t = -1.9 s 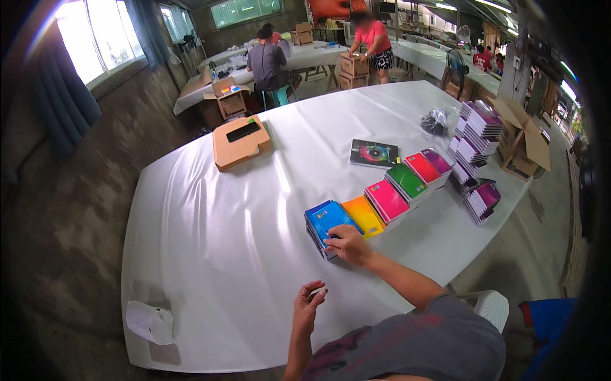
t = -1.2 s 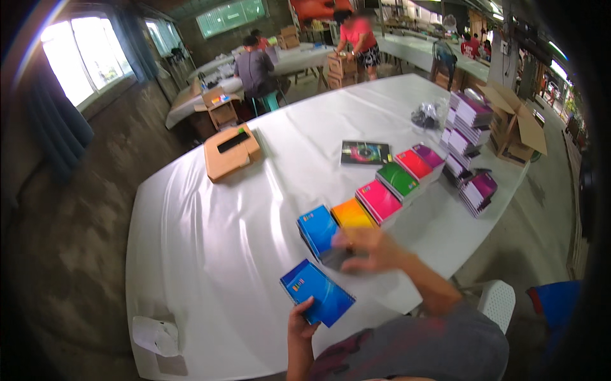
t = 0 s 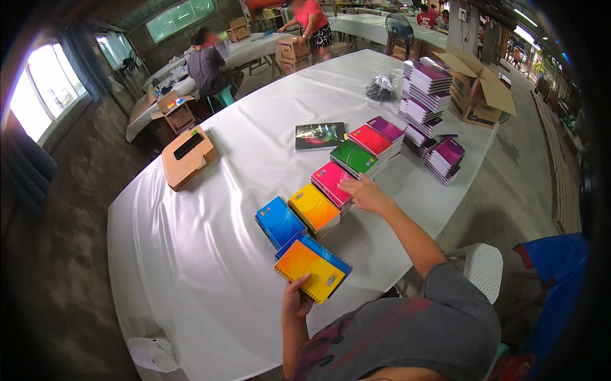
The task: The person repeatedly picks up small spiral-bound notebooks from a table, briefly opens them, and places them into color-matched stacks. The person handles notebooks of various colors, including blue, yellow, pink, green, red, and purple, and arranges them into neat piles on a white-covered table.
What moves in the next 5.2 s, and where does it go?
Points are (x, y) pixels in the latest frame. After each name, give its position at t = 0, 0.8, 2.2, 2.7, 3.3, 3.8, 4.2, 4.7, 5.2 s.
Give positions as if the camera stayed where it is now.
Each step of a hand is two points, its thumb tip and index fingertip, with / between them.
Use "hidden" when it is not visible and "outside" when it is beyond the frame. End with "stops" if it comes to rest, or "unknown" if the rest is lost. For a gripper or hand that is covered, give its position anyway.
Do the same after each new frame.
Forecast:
bundle of assorted spiral notebooks: (313, 269) (334, 249) (357, 212) (360, 214) (384, 204) (384, 225) (372, 225) (368, 223) (370, 233)
yellow spiral notebook: (309, 271) (311, 255) hidden hidden hidden hidden hidden hidden hidden
pink spiral notebook: (333, 182) (337, 246) hidden hidden hidden hidden hidden hidden hidden
green spiral notebook: (354, 158) (354, 158) (356, 213) hidden hidden hidden hidden hidden hidden
green spiral notebook: hidden hidden (361, 179) (360, 216) (400, 214) hidden hidden hidden hidden
red spiral notebook: (370, 140) (370, 140) (370, 140) (370, 140) (399, 184) (385, 226) (373, 225) (371, 222) hidden
purple spiral notebook: (385, 129) (385, 129) (385, 129) (385, 129) (385, 129) (385, 129) (385, 129) (392, 134) (375, 236)
left hand: (306, 275)/(307, 264) (332, 254)/(330, 244) (344, 212)/(349, 205) (353, 215)/(353, 210) (354, 200)/(372, 191) (365, 226)/(371, 216) (350, 226)/(357, 215) (353, 226)/(356, 216) (363, 237)/(362, 227)
right hand: (351, 199)/(340, 184) (353, 205)/(345, 189) (376, 188)/(370, 184) (377, 165)/(369, 153) (404, 165)/(401, 164) (386, 160)/(370, 138) (389, 155)/(376, 132) (404, 148)/(403, 144) (380, 170)/(372, 157)

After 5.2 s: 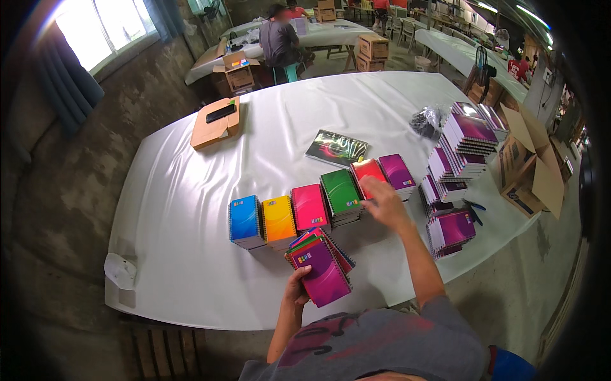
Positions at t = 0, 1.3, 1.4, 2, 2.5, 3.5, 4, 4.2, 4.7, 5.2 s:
red spiral notebook: (369, 176) (316, 273) (315, 273) (310, 278) (311, 278) hidden hidden hidden hidden hidden
left hand: (308, 268)/(318, 258) (300, 268)/(315, 258) (298, 268)/(314, 257) (295, 272)/(310, 263) (296, 269)/(310, 265) (325, 288)/(318, 249) (313, 280)/(301, 242) (323, 288)/(308, 247) (334, 285)/(318, 254) (329, 295)/(305, 264)
right hand: (364, 213)/(360, 196) (401, 194)/(397, 184) (400, 193)/(396, 183) (406, 185)/(402, 176) (407, 182)/(413, 177) (334, 288)/(336, 252) (322, 286)/(333, 245) (323, 284)/(331, 249) (325, 283)/(336, 256) (330, 282)/(338, 260)

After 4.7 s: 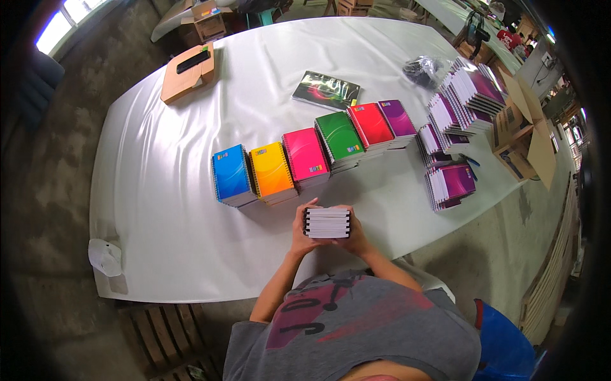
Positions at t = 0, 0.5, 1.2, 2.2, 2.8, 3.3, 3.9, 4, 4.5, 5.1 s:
bundle of assorted spiral notebooks: (327, 223) (329, 221) (328, 221) (328, 220) (323, 219) (420, 204) (469, 176) (465, 174) (459, 173) (465, 172)
left hand: (336, 240)/(316, 206) (333, 252)/(305, 219) (321, 238)/(308, 206) (321, 234)/(310, 205) (318, 234)/(308, 210) (416, 216)/(402, 192) (462, 185)/(456, 182) (458, 185)/(454, 183) (446, 191)/(444, 177) (432, 199)/(420, 177)
right hand: (325, 237)/(336, 208) (329, 236)/(338, 211) (328, 236)/(337, 210) (335, 236)/(357, 210) (328, 236)/(335, 206) (428, 216)/(431, 194) (476, 178)/(469, 174) (471, 176)/(465, 172) (460, 175)/(459, 178) (483, 169)/(489, 161)

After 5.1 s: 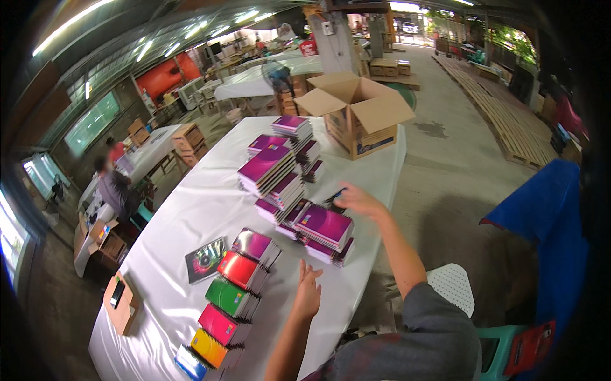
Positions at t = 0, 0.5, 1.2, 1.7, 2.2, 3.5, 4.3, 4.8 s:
second bundle of assorted spiral notebooks: hidden hidden hidden hidden hidden outside outside (254, 369)
blue spiral notebook: (190, 364) (190, 364) (190, 364) (193, 363) outside outside outside hidden
yellow spiral notebook: (208, 348) (208, 348) (208, 348) (208, 348) (208, 348) outside outside hidden
pink spiral notebook: hidden (218, 322) (218, 322) (218, 322) (218, 322) (218, 322) (218, 365) (254, 369)
left hand: (318, 273)/(303, 262) outside/(260, 366) outside outside outside outside outside/(232, 377) (247, 374)/(251, 364)
right hand: (335, 204)/(340, 185) (214, 330)/(205, 322) (214, 374)/(199, 371) (211, 374)/(207, 371) outside (232, 379)/(216, 380) (229, 354)/(219, 352) (251, 302)/(237, 298)

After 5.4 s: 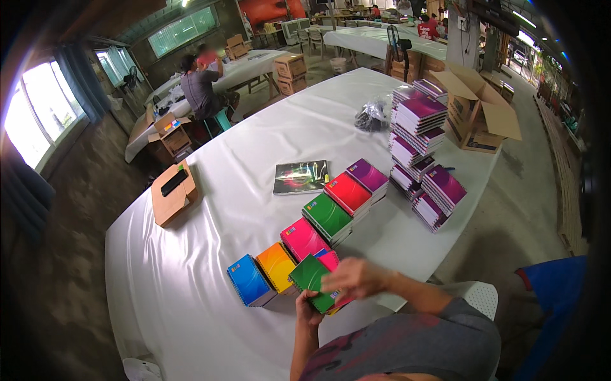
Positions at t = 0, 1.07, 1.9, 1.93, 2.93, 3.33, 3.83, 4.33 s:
second bundle of assorted spiral notebooks: (319, 282) (340, 275) (330, 286) (330, 287) (315, 298) (311, 297) (303, 312) (325, 309)
red spiral notebook: (347, 191) (342, 272) (334, 281) (334, 282) hidden hidden hidden hidden
red spiral notebook: hidden (350, 194) (350, 194) (350, 194) (312, 300) (308, 298) hidden hidden
green spiral notebook: hidden hidden (326, 215) (326, 215) (326, 215) (324, 236) (304, 313) (346, 313)
pink spiral notebook: (305, 239) (305, 239) (305, 239) (305, 239) (305, 239) (305, 239) (305, 239) (318, 309)
left hand: (312, 293)/(321, 281) (335, 281)/(333, 271) (321, 287)/(324, 279) (321, 288)/(324, 279) (305, 308)/(310, 292) (295, 301)/(304, 289) (298, 320)/(300, 308) (288, 311)/(315, 295)
right hand: (340, 284)/(328, 280) (351, 239)/(341, 219) (347, 234)/(336, 226) (347, 236)/(335, 227) (334, 240)/(327, 222) (351, 239)/(344, 235) (314, 263)/(303, 254) (337, 285)/(332, 290)

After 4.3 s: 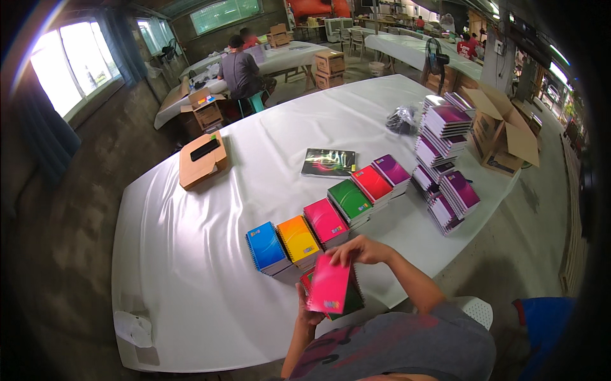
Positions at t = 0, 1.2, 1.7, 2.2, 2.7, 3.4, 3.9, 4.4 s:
second bundle of assorted spiral notebooks: (332, 289) (351, 276) (362, 265) (366, 264) (365, 267) (378, 266) (452, 223) (476, 180)
purple spiral notebook: (391, 170) (355, 276) hidden hidden hidden hidden hidden hidden
left hand: (297, 284)/(325, 274) (340, 290)/(346, 276) (366, 285)/(344, 253) (382, 278)/(348, 252) (372, 284)/(351, 257) (382, 268)/(368, 247) (441, 250)/(418, 221) (460, 181)/(456, 185)
right hand: (350, 263)/(345, 266) (380, 303)/(368, 305) (376, 279)/(365, 244) (371, 285)/(366, 245) (368, 284)/(367, 256) (390, 271)/(390, 239) (455, 231)/(459, 217) (502, 190)/(499, 179)

